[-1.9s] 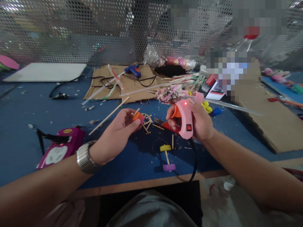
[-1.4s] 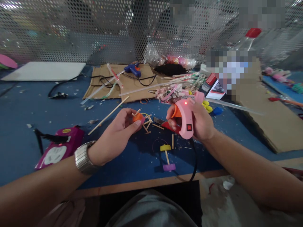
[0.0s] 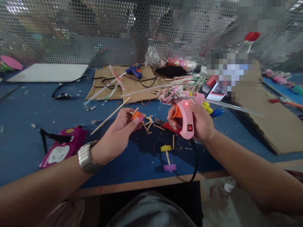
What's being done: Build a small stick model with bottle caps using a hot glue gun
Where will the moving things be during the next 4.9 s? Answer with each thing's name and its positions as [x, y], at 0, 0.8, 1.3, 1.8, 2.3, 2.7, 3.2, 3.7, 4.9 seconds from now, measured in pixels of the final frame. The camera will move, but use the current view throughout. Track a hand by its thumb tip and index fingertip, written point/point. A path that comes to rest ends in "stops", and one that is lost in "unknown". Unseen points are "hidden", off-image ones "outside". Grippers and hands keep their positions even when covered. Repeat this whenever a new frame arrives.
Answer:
pink hot glue gun: [187, 114] [186, 114] [187, 114] [185, 119] [173, 122] [175, 120] [171, 123] [170, 124] [172, 121]
orange and pink bottle cap assembly with sticks: [138, 117] [139, 119] [142, 123] [135, 117] [134, 122] [131, 122] [120, 131] stops
short wooden stick: [145, 128] [145, 128] [145, 128] [145, 128] [143, 133] [143, 132] [143, 133] [143, 135] [138, 134]
yellow rubber band: [148, 119] [148, 119] [148, 119] [148, 119] [144, 132] [143, 134] [138, 139] [136, 140] [134, 139]
left hand: [144, 116]/[139, 115] [145, 119]/[140, 116] [147, 124]/[143, 120] [137, 117]/[134, 114] [137, 118]/[137, 120] [130, 119]/[133, 123] [118, 128]/[118, 132] [117, 122]/[123, 129] [113, 126]/[122, 128]
right hand: [190, 94]/[172, 120] [190, 94]/[174, 121] [193, 93]/[172, 120] [187, 101]/[171, 130] [168, 111]/[158, 135] [173, 109]/[159, 133] [170, 113]/[158, 137] [168, 114]/[158, 134] [170, 109]/[157, 131]

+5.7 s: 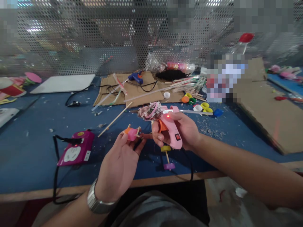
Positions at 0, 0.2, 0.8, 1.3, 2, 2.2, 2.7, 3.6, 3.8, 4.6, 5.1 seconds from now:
pink hot glue gun: [169, 124] [170, 123] [170, 123] [171, 122] [182, 115] [183, 115] [184, 116] [181, 119] [179, 119] [177, 120] [176, 121]
orange and pink bottle cap assembly with sticks: [132, 134] [131, 134] [125, 128] [125, 129] [132, 130] [140, 126] [147, 125] [150, 129] stops
short wooden stick: hidden hidden hidden [143, 134] [151, 118] [152, 115] [153, 115] [154, 119] [153, 119] [152, 120] [150, 121]
left hand: [128, 130]/[131, 133] [128, 130]/[131, 131] [119, 127]/[129, 125] [120, 127]/[130, 125] [127, 130]/[130, 126] [138, 124]/[138, 124] [150, 128]/[147, 121] [153, 139]/[145, 125] [153, 139]/[146, 125] [153, 136]/[146, 127] [152, 131]/[145, 126]
right hand: [167, 113]/[161, 131] [168, 111]/[163, 130] [168, 114]/[164, 131] [167, 114]/[159, 127] [179, 104]/[165, 115] [182, 101]/[166, 112] [185, 101]/[166, 113] [178, 108]/[163, 117] [177, 108]/[161, 117] [181, 114]/[164, 122] [179, 115]/[165, 125]

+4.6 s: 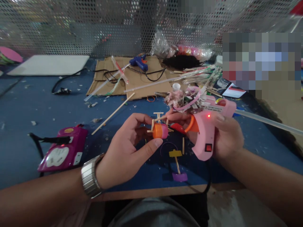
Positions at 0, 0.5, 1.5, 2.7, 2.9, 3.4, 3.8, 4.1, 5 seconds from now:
pink hot glue gun: [205, 123] [204, 125] [197, 131] [195, 131] [194, 129] [194, 130] [195, 131] [196, 131] [196, 127]
orange and pink bottle cap assembly with sticks: [160, 131] [158, 130] [154, 137] [155, 140] [155, 142] [155, 141] stops
short wooden stick: [162, 119] [160, 120] [153, 128] [156, 134] [157, 135] [157, 134] [157, 134] [157, 132] [155, 131]
left hand: [163, 139]/[153, 127] [162, 134]/[152, 125] [161, 129]/[153, 130] [164, 133]/[156, 136] [163, 133]/[157, 137] [164, 133]/[158, 136] [165, 132]/[159, 136] [164, 134]/[160, 135] [163, 131]/[157, 132]
right hand: [213, 114]/[181, 123] [211, 117]/[184, 129] [208, 131]/[175, 142] [202, 127]/[185, 152] [205, 125]/[189, 154] [204, 124]/[188, 155] [202, 128]/[187, 154] [201, 128]/[188, 152] [204, 120]/[171, 129]

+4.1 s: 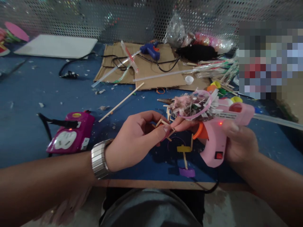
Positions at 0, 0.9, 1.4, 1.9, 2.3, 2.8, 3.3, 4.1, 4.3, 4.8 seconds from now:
orange and pink bottle cap assembly with sticks: [165, 133] [164, 132] [164, 132] [165, 130] [165, 130] [165, 130] [165, 129] [164, 128] [164, 128] [166, 125]
short wooden stick: [168, 125] [165, 123] [167, 124] [167, 121] [168, 121] [168, 121] [168, 121] [166, 121] [166, 121] [169, 118]
left hand: [174, 127]/[169, 129] [174, 124]/[166, 125] [175, 127]/[161, 122] [171, 122]/[160, 120] [169, 121]/[161, 119] [168, 122]/[161, 120] [169, 121]/[161, 121] [170, 122]/[161, 120] [170, 122]/[161, 120] [171, 125]/[163, 118]
right hand: [226, 123]/[202, 148] [228, 115]/[184, 123] [219, 123]/[200, 151] [221, 127]/[194, 144] [223, 129]/[192, 144] [221, 128]/[187, 133] [223, 127]/[186, 137] [224, 130]/[190, 138] [223, 130]/[190, 138] [225, 124]/[194, 135]

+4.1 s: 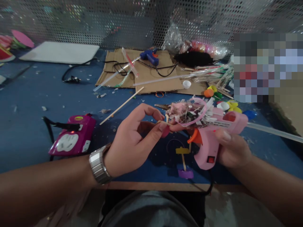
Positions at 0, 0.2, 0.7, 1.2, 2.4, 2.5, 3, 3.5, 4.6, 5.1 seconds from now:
pink hot glue gun: [209, 131] [209, 131] [213, 127] [213, 129] [219, 130] [219, 131] [217, 133] [214, 133] [211, 130] [211, 129]
orange and pink bottle cap assembly with sticks: [164, 131] [164, 131] [165, 127] [168, 128] [171, 131] [171, 131] [170, 132] [167, 130] stops
left hand: [169, 125]/[160, 123] [169, 124]/[160, 122] [170, 127]/[162, 121] [170, 124]/[164, 120] [172, 125]/[163, 122] [174, 127]/[163, 122] [175, 126]/[163, 123] [176, 128]/[162, 123] [171, 122]/[165, 122] [169, 122]/[165, 124]
right hand: [218, 132]/[188, 139] [217, 132]/[188, 139] [219, 126]/[192, 136] [223, 127]/[186, 122] [232, 132]/[191, 131] [233, 129]/[191, 124] [226, 135]/[185, 110] [222, 137]/[186, 107] [220, 131]/[186, 130] [221, 130]/[182, 130]

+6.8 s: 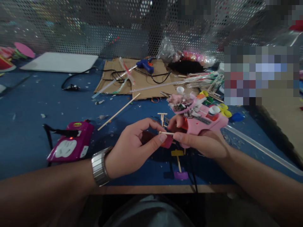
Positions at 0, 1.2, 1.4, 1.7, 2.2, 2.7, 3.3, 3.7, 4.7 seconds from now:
pink hot glue gun: [196, 122] [197, 117] [197, 119] [193, 124] [193, 122] [193, 123] [194, 122] [195, 122] [200, 115]
orange and pink bottle cap assembly with sticks: [166, 140] [169, 140] [170, 140] stops
short wooden stick: [167, 133] [177, 135] [180, 137] [167, 135] [167, 136] [167, 136] [167, 135] [168, 135] [182, 138]
left hand: [170, 133]/[165, 136] [178, 143]/[167, 134] [177, 148]/[167, 134] [177, 148]/[164, 136] [176, 149]/[165, 138] [177, 149]/[165, 137] [176, 147]/[164, 139] [177, 146]/[166, 139] [175, 143]/[171, 128]
right hand: [171, 134]/[180, 132] [173, 121]/[175, 126] [171, 125]/[176, 130] [166, 134]/[176, 137] [167, 130]/[174, 136] [166, 134]/[175, 133] [167, 135]/[174, 132] [169, 136]/[174, 131] [182, 115]/[179, 121]

